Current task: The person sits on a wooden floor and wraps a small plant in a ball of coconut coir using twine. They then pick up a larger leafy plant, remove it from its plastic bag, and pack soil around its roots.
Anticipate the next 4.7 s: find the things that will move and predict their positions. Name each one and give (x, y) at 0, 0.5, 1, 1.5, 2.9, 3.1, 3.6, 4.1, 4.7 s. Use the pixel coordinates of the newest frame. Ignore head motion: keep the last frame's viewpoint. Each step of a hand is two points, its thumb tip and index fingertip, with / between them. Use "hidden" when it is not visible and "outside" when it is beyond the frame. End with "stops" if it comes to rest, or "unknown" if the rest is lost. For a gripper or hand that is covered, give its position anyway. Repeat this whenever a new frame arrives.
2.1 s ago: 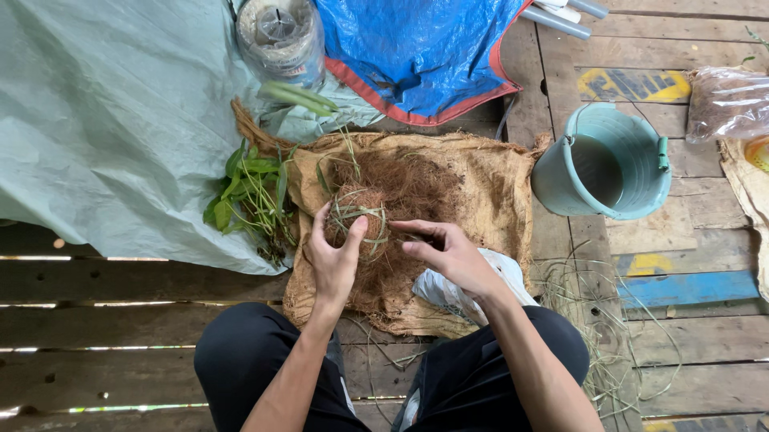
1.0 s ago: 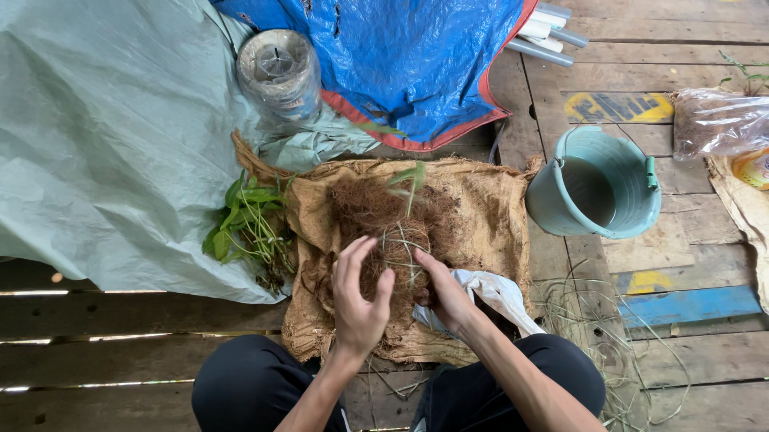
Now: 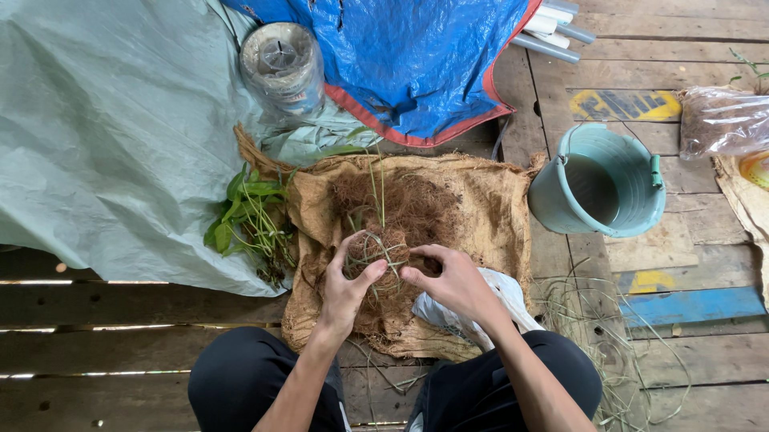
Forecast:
twine-wrapped coir ball with small plant: (379, 260) (355, 253) (357, 249) (389, 242) (367, 247) (381, 252) (387, 248) (400, 265) (403, 276)
left hand: (381, 265)/(369, 235) (352, 256)/(341, 233) (373, 256)/(336, 233) (403, 293)/(363, 233) (378, 255)/(354, 230) (398, 265)/(373, 232) (406, 277)/(371, 235) (409, 267)/(389, 239) (424, 276)/(406, 256)
right hand: (402, 276)/(417, 253) (419, 254)/(420, 253) (395, 272)/(393, 255) (387, 269)/(404, 249) (445, 237)/(435, 245) (421, 263)/(420, 263) (347, 293)/(345, 272) (393, 203)/(390, 184) (372, 253)/(370, 245)

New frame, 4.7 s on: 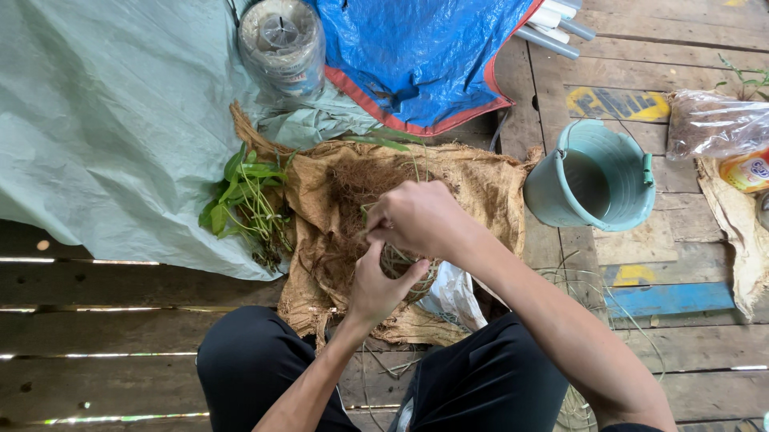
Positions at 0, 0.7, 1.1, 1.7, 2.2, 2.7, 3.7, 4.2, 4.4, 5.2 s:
twine-wrapped coir ball with small plant: (405, 264) (400, 255) (398, 251) (411, 274) (388, 268) (380, 269) (382, 267) (379, 269) (379, 272) (385, 275)
left hand: (427, 265)/(407, 245) (428, 265)/(380, 221) (411, 261)/(387, 225) (403, 289)/(406, 236) (376, 283)/(378, 220) (361, 279)/(370, 218) (367, 277)/(374, 227) (364, 279)/(370, 227) (367, 282)/(375, 229) (372, 290)/(383, 235)
right hand: (377, 240)/(374, 232) (391, 225)/(396, 216) (408, 194)/(412, 192) (408, 224)/(394, 220) (414, 229)/(414, 227) (424, 225)/(428, 220) (415, 236)/(417, 233) (416, 244)/(411, 240) (414, 254)/(410, 248) (426, 260)/(426, 247)

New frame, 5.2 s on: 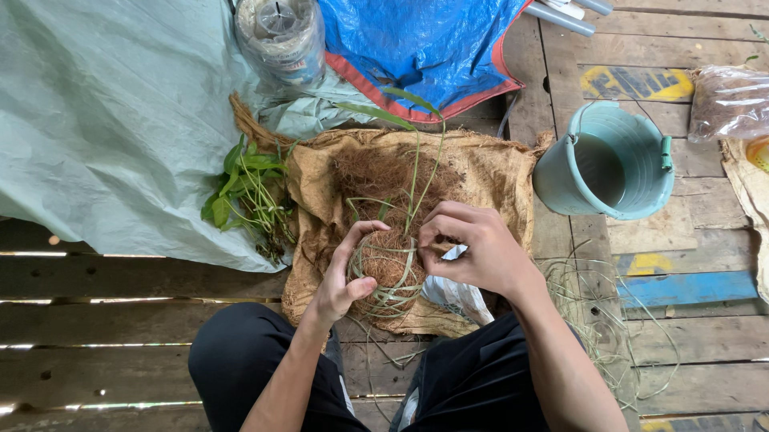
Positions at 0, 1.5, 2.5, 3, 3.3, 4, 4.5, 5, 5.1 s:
twine-wrapped coir ball with small plant: (387, 270) (379, 263) (383, 224) (354, 210) (325, 230) (320, 271) (315, 268) stops
left hand: (372, 286)/(385, 228) (373, 281)/(371, 222) (382, 231)/(356, 195) (346, 229)/(334, 182) (321, 247)/(308, 210) (318, 280)/(303, 255) (313, 270)/(294, 255) stops
right hand: (428, 255)/(428, 242) (432, 225)/(422, 221) (380, 247)/(405, 206) (348, 239)/(366, 195) (325, 257)/(336, 214) (318, 288)/(334, 261) (316, 278)/(333, 261) (323, 274)/(336, 258) (327, 271)/(336, 257)

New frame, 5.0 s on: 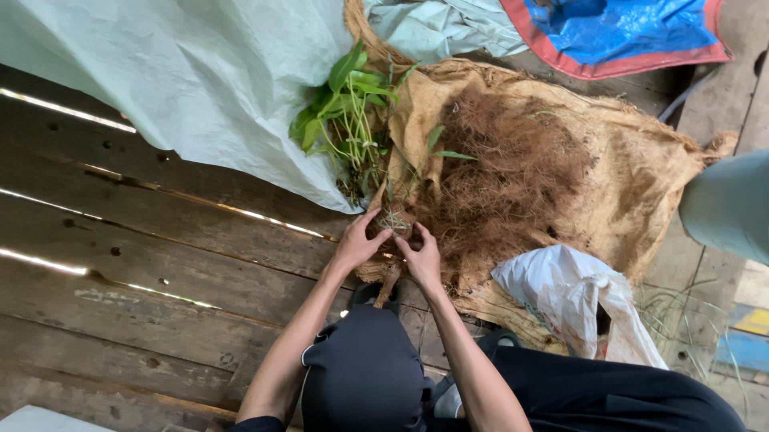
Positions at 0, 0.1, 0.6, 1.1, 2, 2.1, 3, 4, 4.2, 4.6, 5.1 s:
large leafy plant: (348, 114) (348, 114) (348, 114) (344, 110) (343, 113) (345, 113) (386, 119) (556, 91) (647, 133) (759, 167) (716, 235)
left hand: (391, 231)/(377, 206) (390, 229)/(374, 208) (350, 184)/(349, 176) (356, 165)/(347, 164) (345, 164)/(342, 158) (348, 164)/(340, 156) (376, 182)/(375, 172) (496, 198)/(489, 172) (552, 235)/(547, 203) (635, 273)/(620, 221) (593, 294)/(580, 257)
right hand: (399, 236)/(416, 222) (405, 234)/(417, 221) (378, 200)/(375, 189) (370, 175)/(366, 155) (364, 160)/(359, 161) (365, 159)/(361, 158) (394, 178)/(392, 172) (533, 225)/(525, 202) (577, 275)/(587, 231) (663, 328)/(676, 298) (618, 311)/(613, 308)

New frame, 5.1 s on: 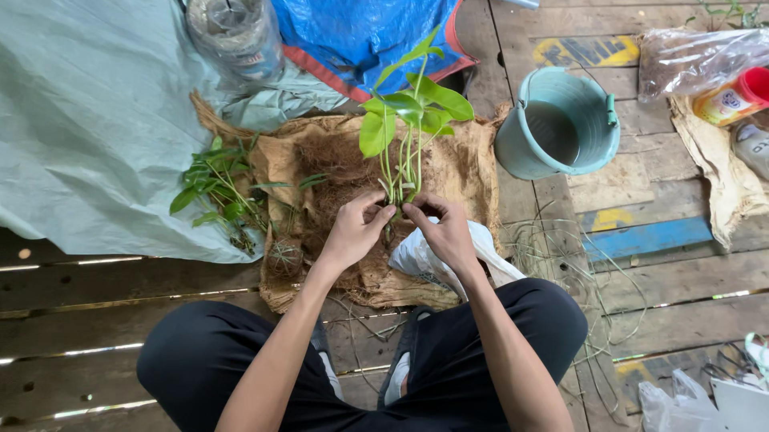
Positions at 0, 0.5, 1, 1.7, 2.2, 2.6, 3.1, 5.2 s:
large leafy plant: (406, 132) (394, 166) (434, 186) (425, 191) (393, 178) (399, 175) (408, 160) (423, 187)
white plastic soil bag: (451, 258) (451, 258) (468, 268) (456, 259) (434, 243) (459, 247) stops
left hand: (393, 209)/(384, 193) (404, 235)/(408, 230) (434, 248)/(423, 239) (424, 245)/(424, 243) (396, 233)/(395, 231) (407, 236)/(406, 226) (425, 231)/(439, 220) (438, 237)/(442, 236)
right hand: (406, 210)/(408, 212) (415, 232)/(419, 217) (465, 255)/(477, 228) (475, 214)/(471, 207) (448, 212)/(451, 195) (414, 254)/(412, 240) (433, 246)/(416, 239) (436, 214)/(421, 202)

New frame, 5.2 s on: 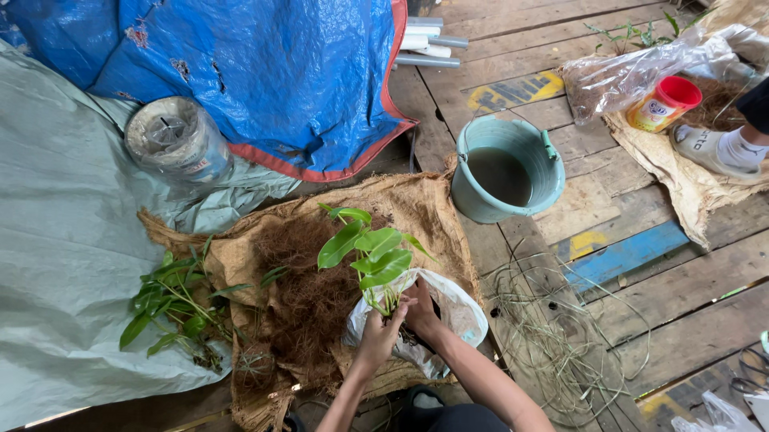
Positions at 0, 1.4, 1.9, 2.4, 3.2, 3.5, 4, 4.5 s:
large leafy plant: (376, 258) (369, 262) (363, 258) (347, 249) (361, 250) (356, 250) (354, 234) (358, 239)
clump of dark soil: hidden hidden hidden (422, 303) (424, 304) (433, 298) (438, 279) (424, 291)
left hand: (402, 305)/(408, 301) (398, 304)/(403, 297) (392, 298)/(397, 289) (386, 290)/(392, 281) (397, 297)/(403, 290) (393, 298)/(399, 291) (390, 279)/(396, 276) (393, 282)/(400, 277)
right hand: (402, 275)/(385, 267) (411, 294)/(405, 286) (419, 297)/(413, 283) (427, 284)/(415, 288) (426, 292)/(419, 291) (437, 273)/(424, 283) (439, 258)/(429, 260) (422, 276)/(414, 282)

